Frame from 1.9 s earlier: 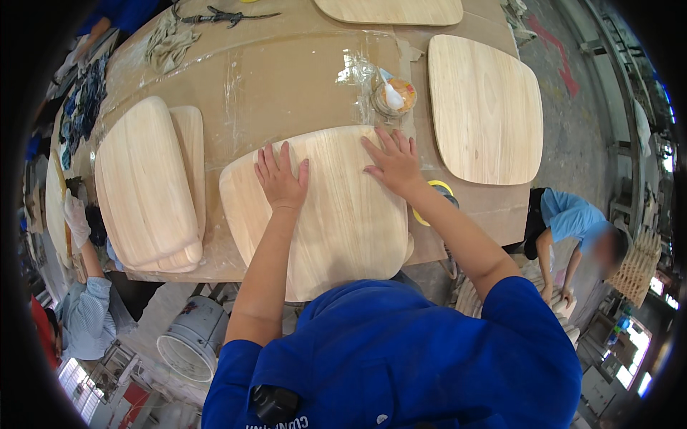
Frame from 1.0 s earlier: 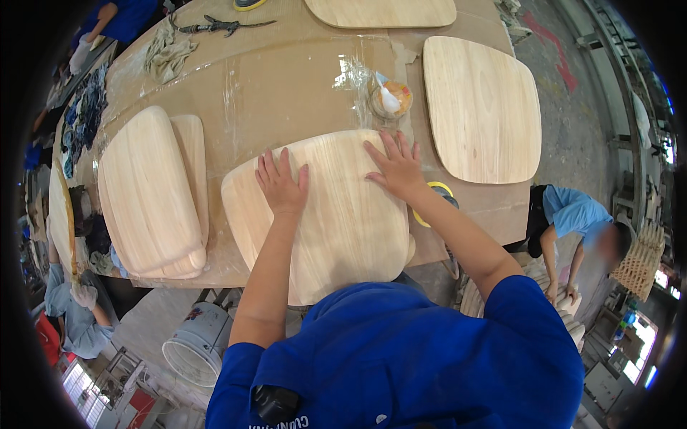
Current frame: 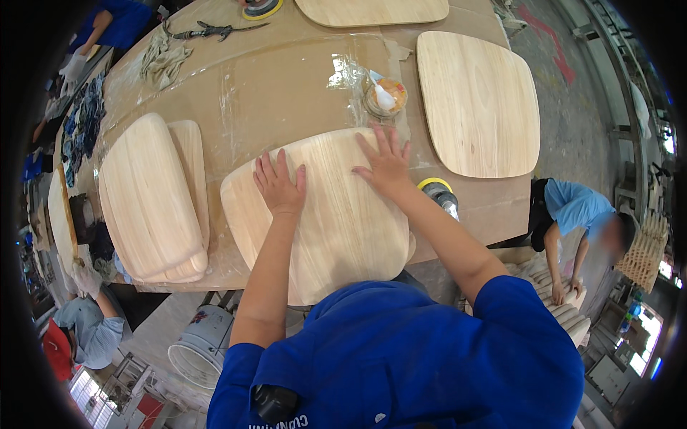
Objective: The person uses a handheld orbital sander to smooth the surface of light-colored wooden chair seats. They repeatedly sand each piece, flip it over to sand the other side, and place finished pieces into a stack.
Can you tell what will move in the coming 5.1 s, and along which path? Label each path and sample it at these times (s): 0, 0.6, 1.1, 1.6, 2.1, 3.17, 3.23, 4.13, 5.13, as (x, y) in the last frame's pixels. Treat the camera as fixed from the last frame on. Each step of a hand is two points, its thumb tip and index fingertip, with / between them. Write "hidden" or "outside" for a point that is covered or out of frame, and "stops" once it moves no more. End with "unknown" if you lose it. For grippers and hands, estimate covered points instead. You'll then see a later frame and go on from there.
small white glue bottle: (383, 98) (383, 98) (382, 94) (392, 145) (394, 148) stops
right hand: (353, 169)/(358, 135) (349, 160)/(360, 133) (382, 104)/(389, 92) (386, 145)/(390, 147) (390, 146)/(392, 149) stops

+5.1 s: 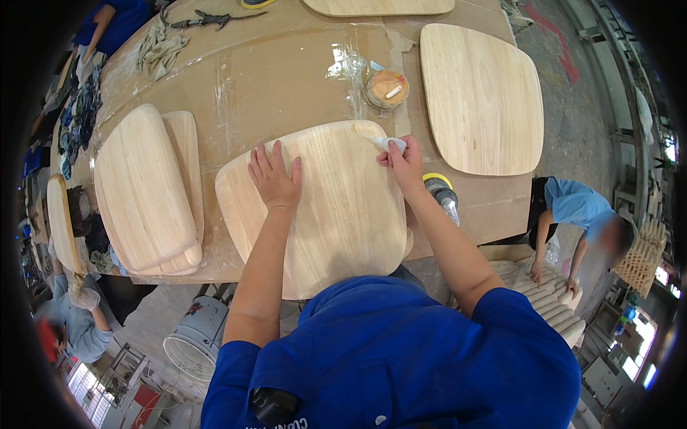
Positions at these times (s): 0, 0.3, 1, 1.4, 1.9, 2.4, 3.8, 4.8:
light wooden chair seat: (317, 207) (317, 207) (317, 207) (317, 207) (317, 207) (323, 214) (290, 237) (290, 237)
small white glue bottle: (394, 145) (394, 145) (398, 113) (387, 87) (385, 89) hidden hidden hidden
orbital sander with yellow pad: (439, 194) (439, 194) (439, 194) (439, 194) (443, 203) (453, 230) (377, 295) (372, 291)
right hand: (389, 141)/(393, 145) (389, 142)/(393, 145) (396, 119)/(403, 117) (391, 96)/(397, 88) (432, 207)/(441, 173) (432, 211)/(437, 181) (371, 266)/(344, 265) (390, 222)/(363, 212)

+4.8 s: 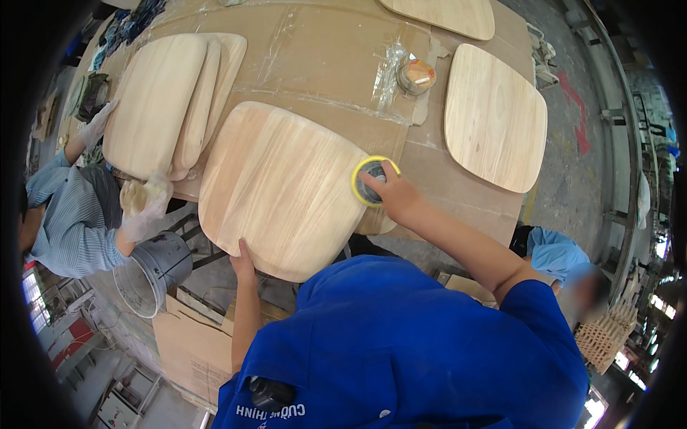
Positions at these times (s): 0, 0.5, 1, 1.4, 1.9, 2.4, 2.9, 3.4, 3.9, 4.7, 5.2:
orbital sander with yellow pad: (375, 180) (371, 169) (368, 172) (382, 144) (372, 167) (349, 205) (379, 170) (351, 197) (371, 173) (358, 188) (358, 201)
right hand: (385, 190)/(364, 172) (380, 186)/(362, 162) (378, 190)/(359, 169) (390, 154)/(382, 122) (382, 175)/(374, 141) (359, 220)/(334, 207) (389, 176)/(379, 143) (360, 215)/(338, 199) (381, 182)/(372, 149) (369, 204)/(347, 187) (371, 217)/(348, 198)

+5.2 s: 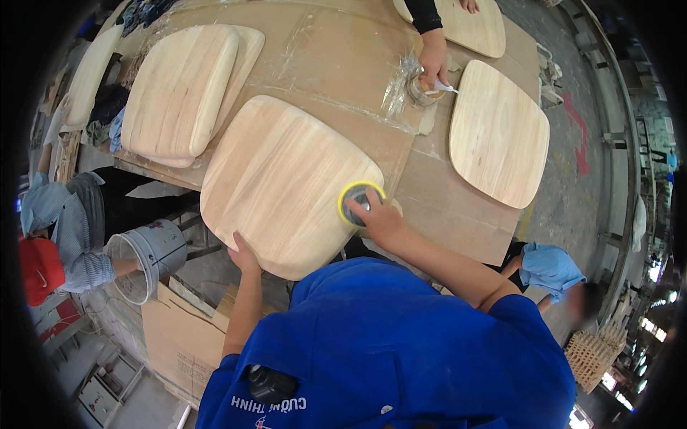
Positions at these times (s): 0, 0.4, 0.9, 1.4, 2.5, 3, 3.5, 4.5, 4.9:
orbital sander with yellow pad: (361, 203) (371, 199) (389, 180) (390, 178) (350, 191) (360, 162) (288, 140) (370, 190) (427, 207)
right hand: (371, 220)/(351, 200) (382, 213)/(362, 192) (395, 194)/(391, 159) (399, 185)/(395, 151) (360, 209)/(339, 189) (373, 173)/(360, 145) (295, 145)/(275, 129) (383, 204)/(364, 182) (428, 222)/(429, 193)

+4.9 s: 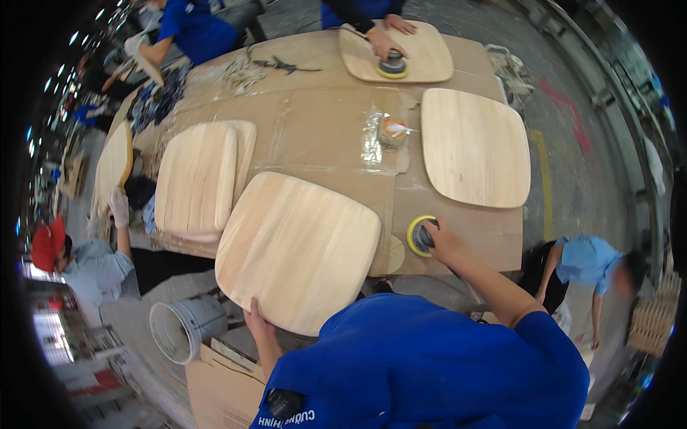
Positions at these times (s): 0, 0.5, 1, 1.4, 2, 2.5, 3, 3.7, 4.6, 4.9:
light wooden chair seat: (296, 252) (255, 205) (302, 237) (253, 245) (300, 206) (491, 177) (496, 150) (477, 149) stops
orbital sander with yellow pad: (425, 236) (419, 225) stops
left hand: (253, 297)/(248, 292) (213, 190)/(199, 176) (305, 234)/(290, 197) (269, 272)/(283, 264) (248, 208)/(243, 192) (412, 173)/(398, 146) (434, 148)/(423, 138) (388, 186)/(378, 175) outside outside
right hand: (431, 249)/(424, 223) (421, 237)/(419, 209) (370, 182)/(394, 115) (292, 216)/(304, 128) (512, 206)/(486, 153) (531, 234)/(525, 230) (532, 182)/(526, 183) (479, 137)/(478, 135) (309, 410)/(302, 402) (304, 425)/(293, 410)

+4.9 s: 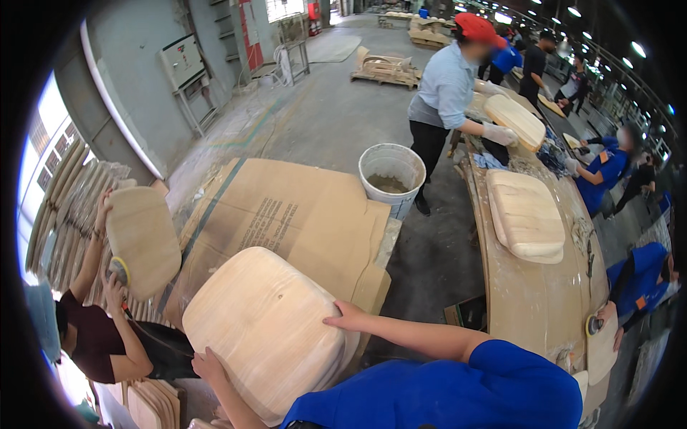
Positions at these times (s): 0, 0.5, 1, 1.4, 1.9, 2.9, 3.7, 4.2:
light wooden chair seat: (263, 330) (303, 307) (339, 274) (551, 286) (576, 317) (558, 325) (551, 314) (573, 300)
left hand: (208, 349)/(197, 353) (229, 302)/(219, 307) (275, 228)/(259, 219) (558, 284)/(563, 239) (575, 325)/(588, 301) (528, 236)/(531, 254) (547, 223)/(550, 241) (585, 271)/(577, 273)
right hand: (322, 322)/(331, 306) (369, 334)/(375, 322) (393, 336)/(391, 322) (537, 335)/(544, 325) (571, 351)/(589, 348) (566, 379)/(584, 383) (542, 381)/(551, 383) (559, 334)/(578, 337)

